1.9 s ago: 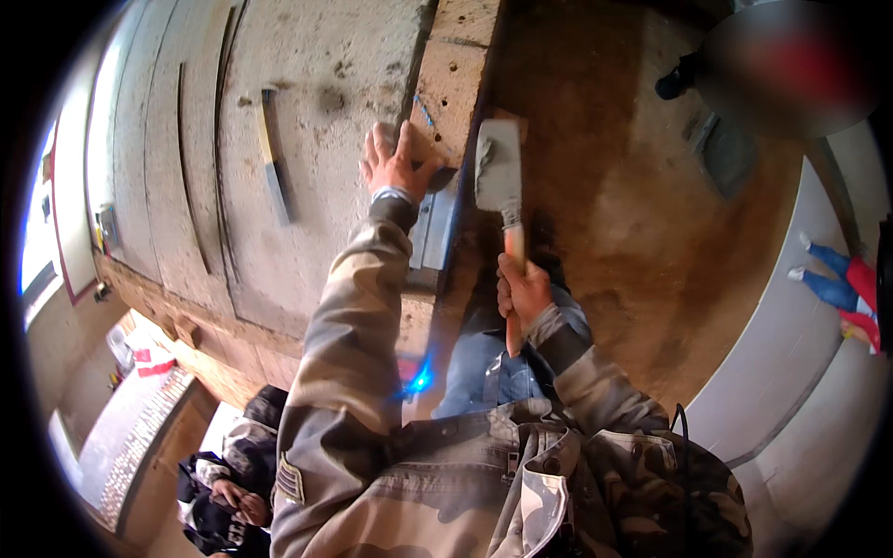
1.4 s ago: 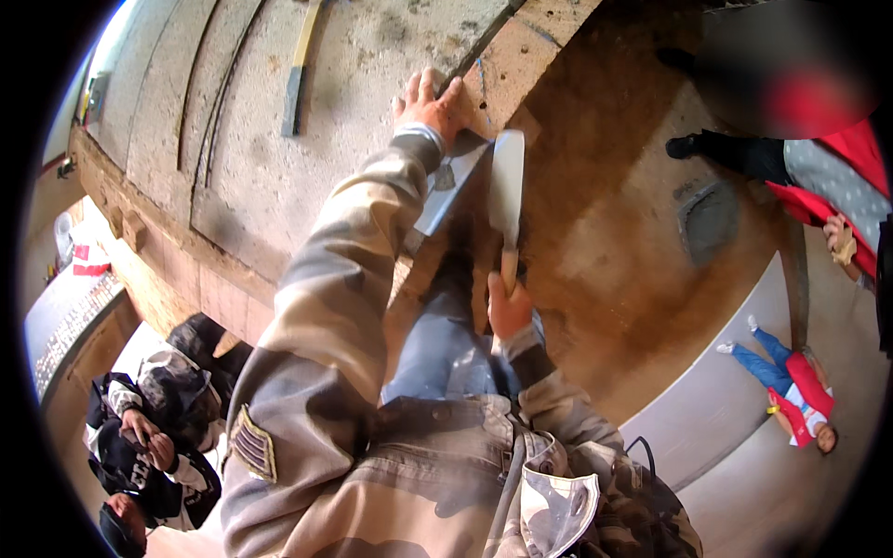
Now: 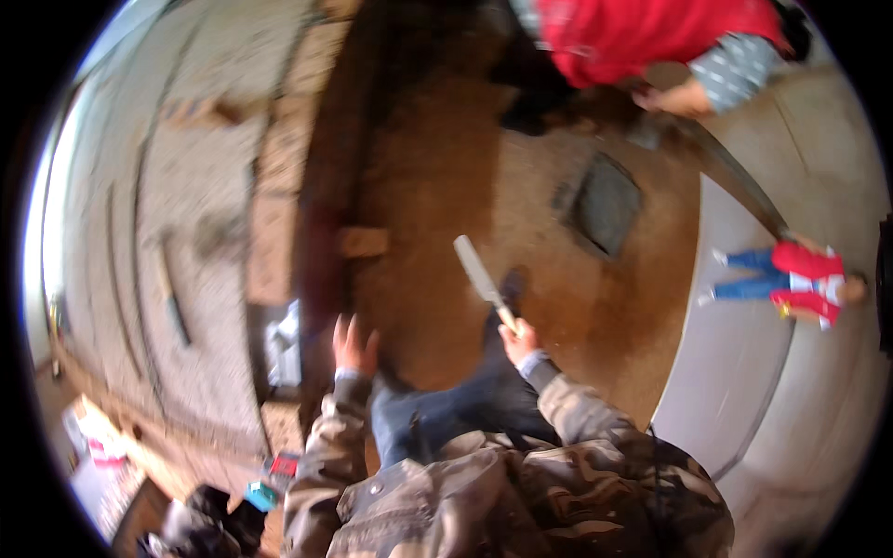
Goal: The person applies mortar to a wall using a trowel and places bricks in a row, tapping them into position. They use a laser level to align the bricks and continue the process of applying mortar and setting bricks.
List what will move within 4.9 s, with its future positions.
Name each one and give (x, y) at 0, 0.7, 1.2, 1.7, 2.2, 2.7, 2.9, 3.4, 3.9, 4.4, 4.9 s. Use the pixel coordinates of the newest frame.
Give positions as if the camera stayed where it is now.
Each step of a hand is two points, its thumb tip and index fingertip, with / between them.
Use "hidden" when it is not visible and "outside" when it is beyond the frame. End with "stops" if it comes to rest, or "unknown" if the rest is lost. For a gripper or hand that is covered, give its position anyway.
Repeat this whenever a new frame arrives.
brick trowel with wooden handle: (486, 283) (608, 243) (575, 236) (605, 230) (555, 220) (470, 279) (434, 311) (367, 357) (301, 388) (328, 348) (329, 311)
left hand: (373, 338)/(353, 319) (488, 314)/(470, 302) (494, 306)/(475, 301) (507, 310)/(488, 310) (460, 343)/(457, 344) (309, 361)/(309, 347) (314, 357)/(315, 346) (319, 363)/(319, 348) (319, 374)/(318, 359) (323, 375)/(321, 356) (319, 382)/(316, 364)
right hand: (501, 326)/(510, 331) (608, 261)/(609, 271) (572, 250)/(575, 259) (595, 238)/(591, 250) (566, 234)/(564, 253) (493, 299)/(497, 320) (457, 332)/(462, 352) (390, 375)/(407, 390) (317, 406)/(324, 411) (355, 369)/(374, 379) (361, 336)/(385, 336)

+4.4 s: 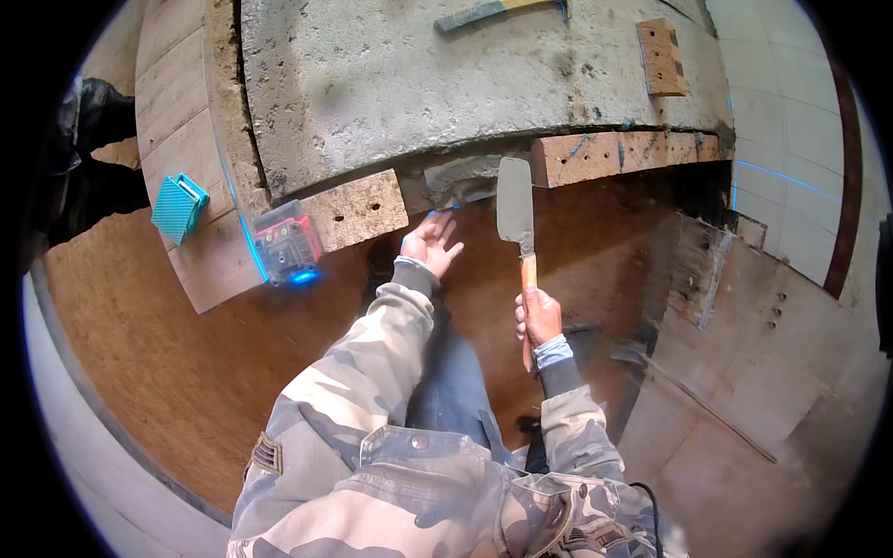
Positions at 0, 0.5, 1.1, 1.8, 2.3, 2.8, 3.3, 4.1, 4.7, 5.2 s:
brick trowel with wooden handle: (523, 240) (523, 213) (497, 234) (543, 204) (501, 238) (478, 221) (532, 216) (522, 231) (552, 275) (534, 323)
left hand: (433, 222)/(440, 206) (419, 220)/(433, 206) (403, 216)/(428, 206) (402, 212)/(426, 204) (388, 237)/(399, 243) (422, 337)/(413, 337) (453, 331)/(441, 333) (455, 313)/(440, 304) (645, 85)/(617, 69) (658, 54)/(649, 49)
right hand: (529, 282)/(518, 300) (525, 260)/(524, 277) (501, 289)/(503, 296) (548, 264)/(556, 253) (507, 278)/(511, 281) (506, 241)/(513, 239) (566, 230)/(570, 225) (556, 264)/(562, 262) (547, 305)/(541, 317) (522, 348)/(513, 358)

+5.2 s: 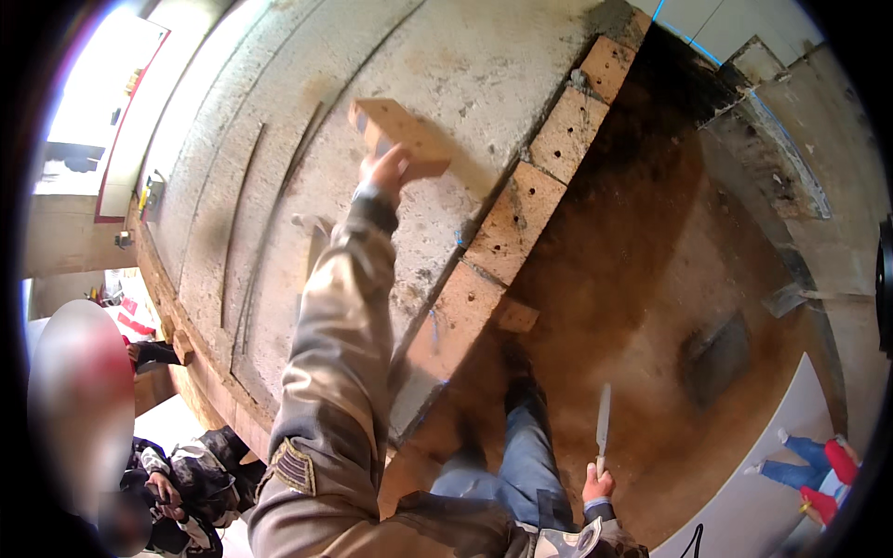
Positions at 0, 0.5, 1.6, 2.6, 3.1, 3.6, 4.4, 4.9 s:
brick trowel with wooden handle: (603, 430) (583, 443) (565, 498) (457, 457) (471, 448) (381, 425) (404, 409) (400, 411)
whole perforated brick with dark marks: (399, 137) (362, 409) (415, 382) stops
left hand: (403, 141)/(404, 140) (312, 415)/(347, 390) (429, 400)/(397, 361) (420, 386)/(393, 356) (422, 388)/(395, 360) (404, 398)/(387, 369) stops
right hand: (590, 465)/(594, 473) (567, 474)/(573, 480) (549, 519)/(550, 525) (446, 473)/(443, 482) (458, 465)/(457, 476) (391, 476)/(406, 466) (412, 445)/(426, 447) (409, 453)/(422, 455)

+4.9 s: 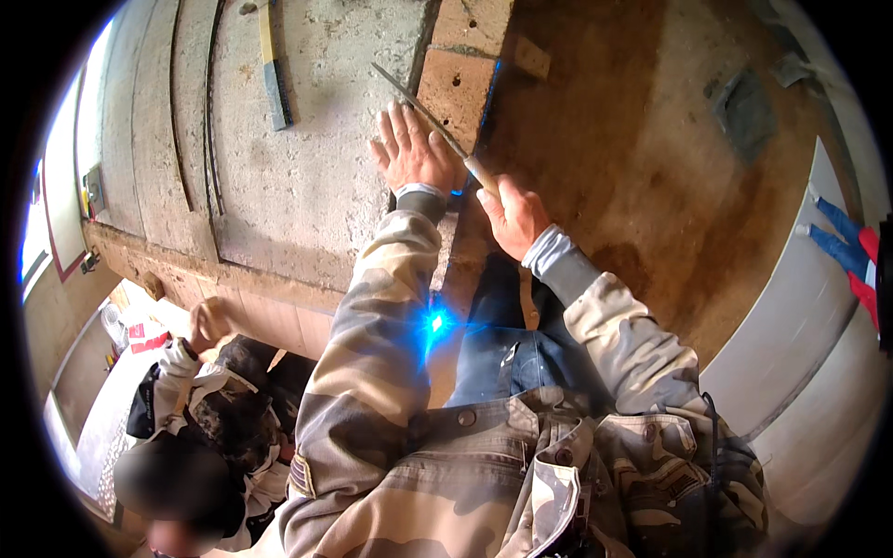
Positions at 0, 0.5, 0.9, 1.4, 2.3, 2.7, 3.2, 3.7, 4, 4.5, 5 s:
brick trowel with wooden handle: (444, 135) (442, 132) (444, 131) (446, 131) (455, 144) (492, 229) (496, 216) (499, 177) stops
right hand: (480, 193)/(498, 194) (475, 193)/(491, 195) (481, 193)/(495, 195) (478, 195)/(494, 197) (479, 194)/(492, 199) (489, 258)/(480, 283) (491, 243)/(480, 266) (488, 201)/(478, 224) (497, 196)/(487, 217) (496, 203)/(488, 228) (493, 205)/(483, 231)

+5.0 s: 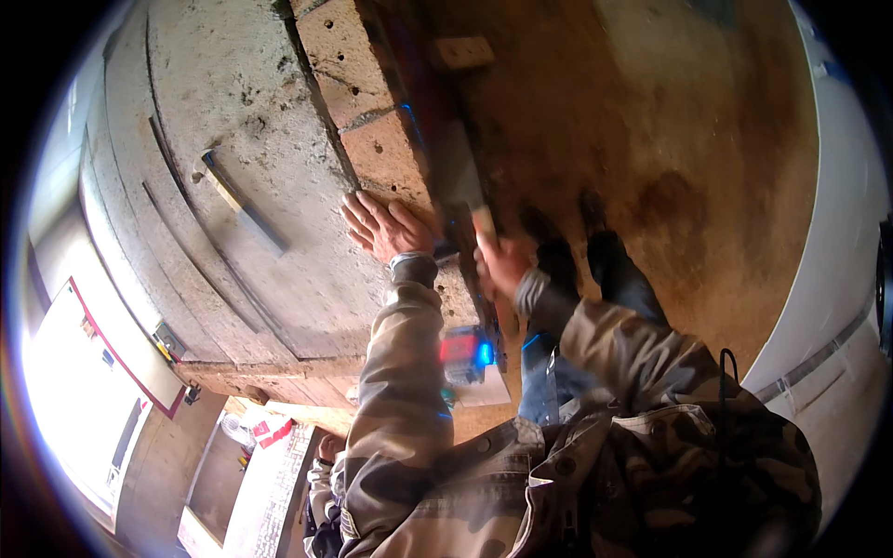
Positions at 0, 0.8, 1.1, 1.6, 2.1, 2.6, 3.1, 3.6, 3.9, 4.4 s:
brick trowel with wooden handle: (472, 198) (491, 251) (484, 261) (519, 222) (475, 259) (477, 283) (478, 257) (532, 242) (505, 257) (464, 153)
whole perforated brick with dark marks: (391, 174) (390, 178) (391, 178) (395, 179) (394, 181) (392, 182) (394, 185) (392, 192) stops
left hand: (395, 202)/(356, 193) (392, 203)/(352, 194) (391, 203)/(350, 194) (388, 197)/(348, 190) (385, 199)/(343, 192) (383, 201)/(343, 194) (385, 201)/(346, 192) (392, 195)/(354, 186) (331, 226)/(306, 220) (528, 373)/(533, 373)
right hand: (478, 235)/(483, 262) (498, 280)/(503, 306) (487, 286)/(495, 312) (520, 259)/(527, 279) (481, 288)/(486, 273) (491, 319)/(492, 299) (487, 291)/(487, 282) (543, 294)/(550, 297) (530, 302)/(544, 293) (531, 207)/(538, 193)

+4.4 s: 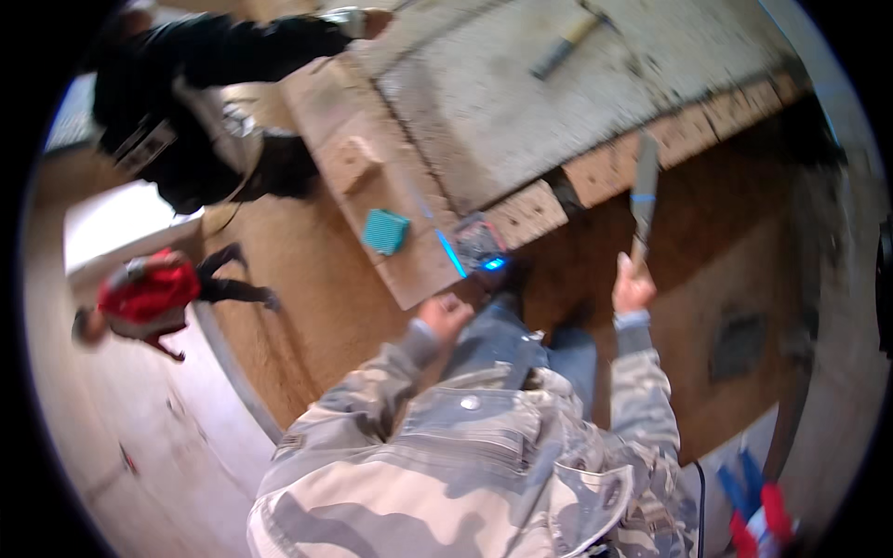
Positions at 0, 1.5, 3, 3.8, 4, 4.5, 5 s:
brick trowel with wooden handle: (643, 212) (667, 322) (494, 79) (626, 249) (628, 268) (625, 306) (633, 330)
small broken brick piece: (354, 165) (336, 157) (436, 83) (514, 132) (509, 136) (541, 156) (574, 200)
left hand: (469, 311)/(463, 317) (335, 152)/(324, 158) (434, 80)/(445, 85) (514, 135)/(497, 126) (514, 148)/(488, 116) (537, 177)/(510, 127) (550, 218)/(533, 164)
right hand: (622, 260)/(626, 262) (645, 350)/(641, 363) (530, 154)/(543, 161) (611, 307)/(606, 322) (605, 323)/(599, 338) (598, 350)/(588, 361) (603, 365)/(593, 376)

